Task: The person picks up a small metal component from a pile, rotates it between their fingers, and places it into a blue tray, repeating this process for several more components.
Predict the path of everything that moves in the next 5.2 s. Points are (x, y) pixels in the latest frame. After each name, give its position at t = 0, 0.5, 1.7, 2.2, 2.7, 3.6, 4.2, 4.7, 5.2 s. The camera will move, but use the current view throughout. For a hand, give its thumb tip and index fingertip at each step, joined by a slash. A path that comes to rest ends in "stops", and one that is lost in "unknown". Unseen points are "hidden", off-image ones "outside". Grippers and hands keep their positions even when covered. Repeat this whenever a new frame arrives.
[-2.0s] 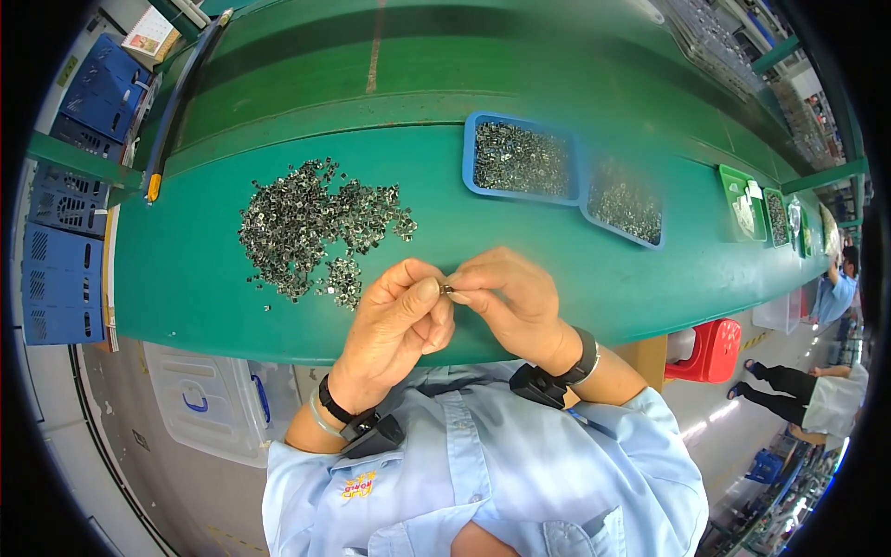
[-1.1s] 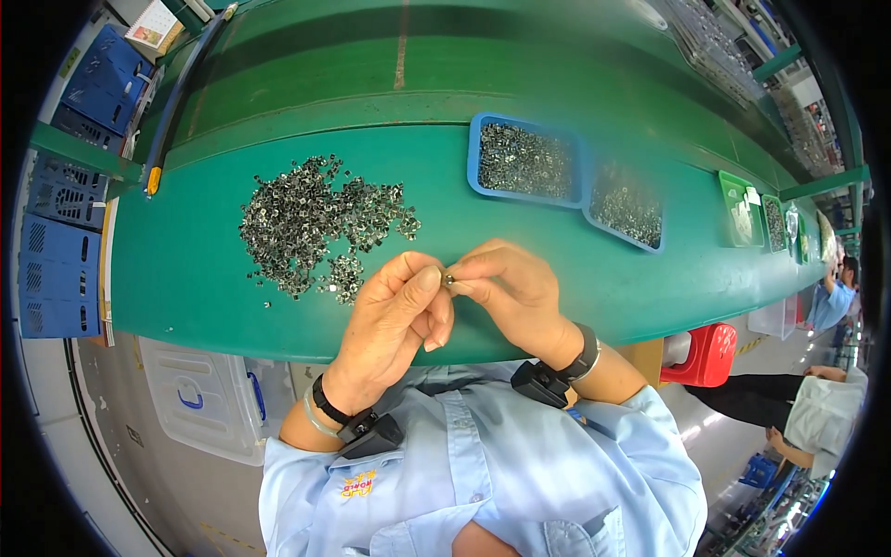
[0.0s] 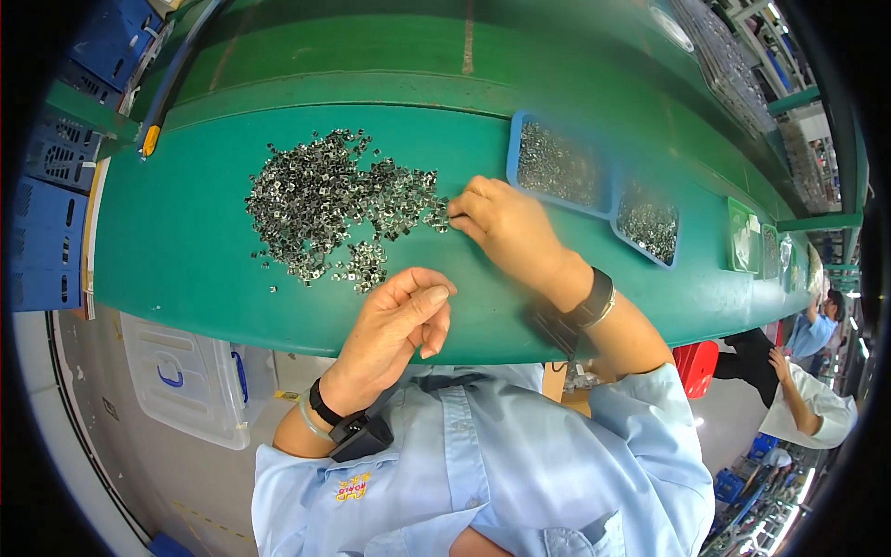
small metal component: (447, 212) (474, 262) (490, 272) (495, 273) (507, 285) (503, 277) hidden hidden hidden
small metal component: hidden hidden hidden hidden hidden hidden hidden (451, 206) (482, 263)
left hand: (438, 289)/(448, 292) (460, 254)/(469, 258) (478, 266)/(483, 277) (480, 266)/(486, 277) (488, 274)/(498, 279) (484, 261)/(495, 286) (437, 272)/(447, 286) (429, 263)/(440, 274) (467, 258)/(478, 262)
right hand: (463, 222)/(460, 210) (486, 266)/(486, 250) (498, 282)/(506, 273) (500, 284)/(507, 270) (507, 291)/(517, 278) (507, 286)/(508, 278) (557, 174)/(560, 163) (462, 214)/(458, 200) (492, 276)/(493, 258)

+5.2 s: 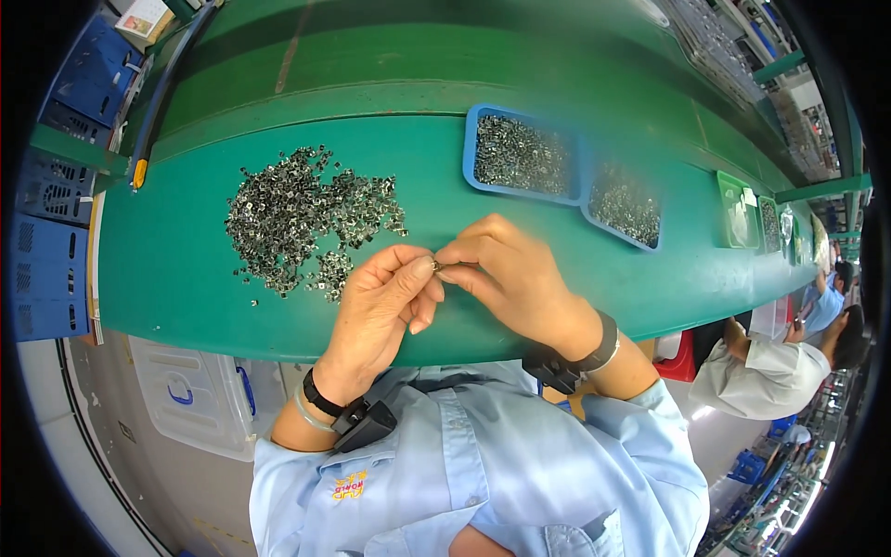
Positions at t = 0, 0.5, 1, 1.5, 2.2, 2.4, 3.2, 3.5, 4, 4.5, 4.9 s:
small metal component: (436, 263) (449, 269) (447, 269) (460, 269) (450, 283) (453, 281) hidden hidden hidden hidden hidden
small metal component: hidden hidden hidden hidden hidden hidden hidden hidden (421, 243) (451, 265) (453, 264)
left hand: (420, 260)/(434, 263) (433, 265)/(445, 269) (434, 264)/(444, 269) (442, 262)/(453, 272) (434, 278)/(439, 283) (435, 271)/(444, 279) (419, 274)/(438, 280) unknown
right hand: (449, 276)/(446, 258) (459, 278)/(460, 264) (456, 281)/(456, 268) (467, 277)/(470, 265) (455, 292)/(457, 277) (456, 287)/(457, 274) (523, 168)/(522, 156) (415, 181)/(409, 169) (430, 245)/(430, 231) (464, 275)/(463, 261) (460, 273)/(462, 257)

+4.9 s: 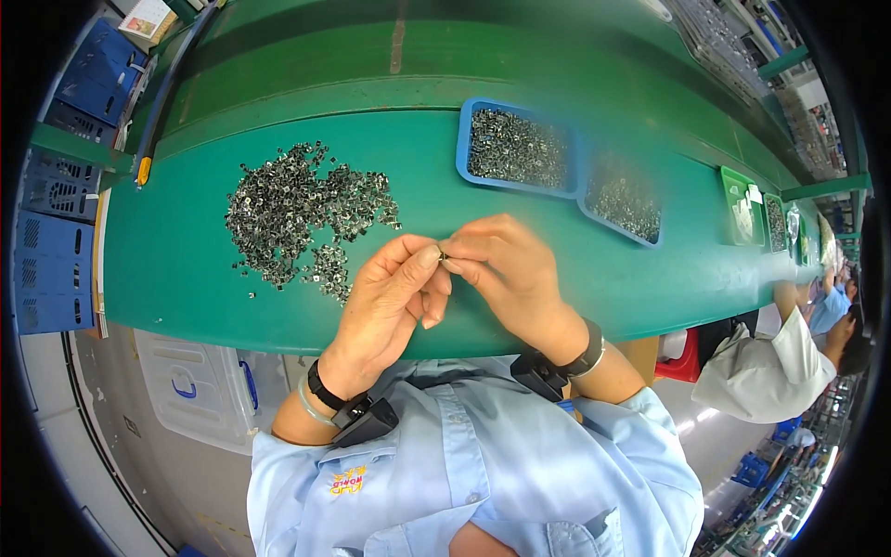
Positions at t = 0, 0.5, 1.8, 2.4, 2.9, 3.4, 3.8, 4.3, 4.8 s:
small metal component: (443, 256) (441, 259) (454, 275) (452, 275) (454, 273) (457, 267) (481, 218) hidden hidden
left hand: (421, 246)/(443, 262) (424, 252)/(437, 257) (432, 262)/(446, 269) (432, 266)/(440, 274) (437, 256)/(445, 272) (442, 255)/(452, 270) (421, 258)/(440, 265) (372, 272)/(386, 273) (377, 244)/(391, 245)
right hand: (450, 265)/(452, 249) (449, 269)/(454, 256) (458, 281)/(462, 268) (451, 284)/(456, 271) (457, 278)/(463, 268) (461, 271)/(464, 262) (490, 224)/(487, 213) (426, 204)/(423, 190) (413, 239)/(412, 225)

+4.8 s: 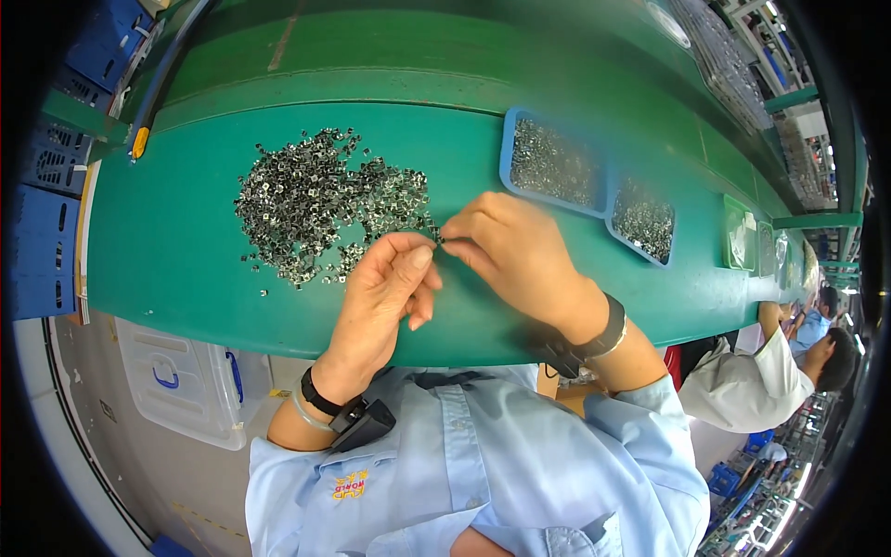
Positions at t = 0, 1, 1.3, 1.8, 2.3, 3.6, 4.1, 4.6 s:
small metal component: (440, 238) (466, 253) (465, 255) (469, 264) (480, 278) (505, 310) (498, 293) hidden
left hand: (421, 248)/(433, 250) (449, 250)/(461, 252) (452, 255)/(466, 253) (454, 256)/(466, 260) (463, 270)/(474, 274) (487, 298)/(494, 302) (481, 281)/(489, 299) (434, 275)/(450, 288)
right hand: (456, 245)/(458, 231) (475, 264)/(474, 249) (475, 265)/(475, 249) (477, 273)/(483, 257) (487, 286)/(495, 274) (506, 314)/(517, 302) (498, 301)/(505, 290) (574, 175)/(576, 160)

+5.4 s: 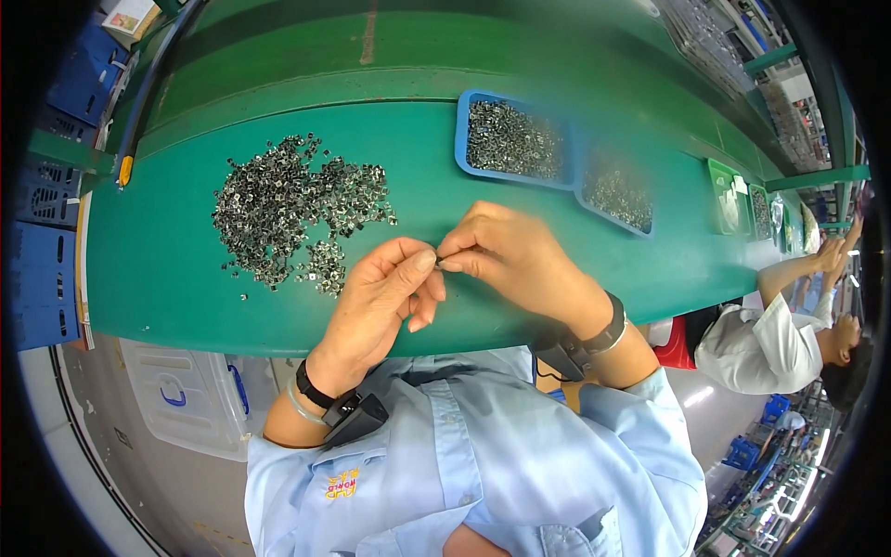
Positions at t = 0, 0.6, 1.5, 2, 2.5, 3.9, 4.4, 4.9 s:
small metal component: (439, 260) (448, 255) (454, 274) (468, 272) (467, 281) hidden hidden hidden
small metal component: hidden hidden hidden hidden hidden (392, 220) (416, 255) (435, 246)
small metal component: hidden hidden hidden hidden hidden hidden (413, 255) (407, 236)
left hand: (421, 251)/(436, 262) (431, 247)/(450, 258) (438, 263)/(448, 271) (448, 263)/(457, 271) (443, 267)/(464, 268) (393, 278)/(406, 288) (396, 250)/(413, 255) (405, 240)/(414, 234)
right hand: (451, 268)/(446, 253) (460, 264)/(463, 250) (462, 285)/(465, 272) (471, 283)/(480, 269) (471, 286)/(476, 274) (407, 226)/(409, 212) (426, 263)/(428, 247) (438, 262)/(443, 241)

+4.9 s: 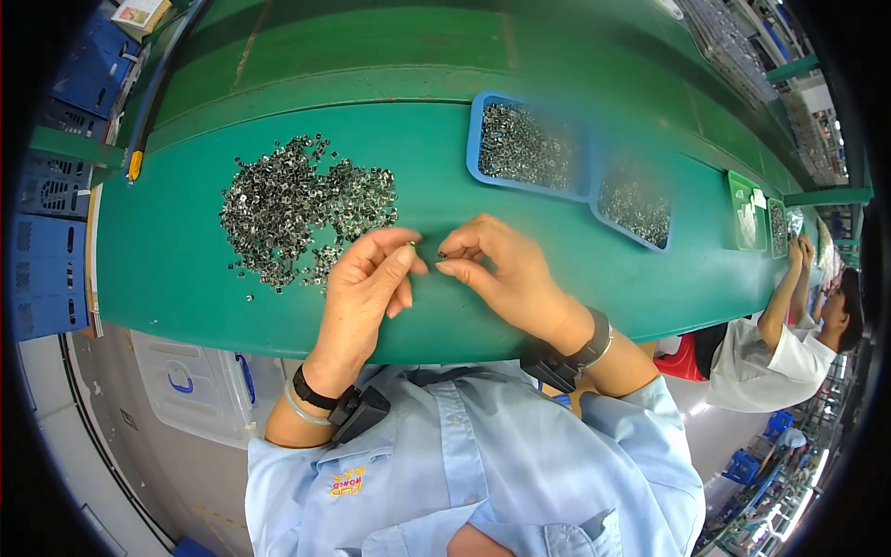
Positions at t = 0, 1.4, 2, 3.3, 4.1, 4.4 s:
small metal component: (441, 256) (443, 274) (443, 270) hidden hidden hidden
small metal component: (414, 244) (411, 223) stops
left hand: (411, 249)/(421, 243) (424, 272)/(443, 270) (420, 268)/(433, 268) (403, 272)/(416, 274) unknown
right hand: (445, 272)/(450, 251) (450, 287)/(453, 268) (455, 275)/(458, 265) (449, 139)/(450, 126) (459, 222)/(462, 211) (457, 220)/(465, 207)

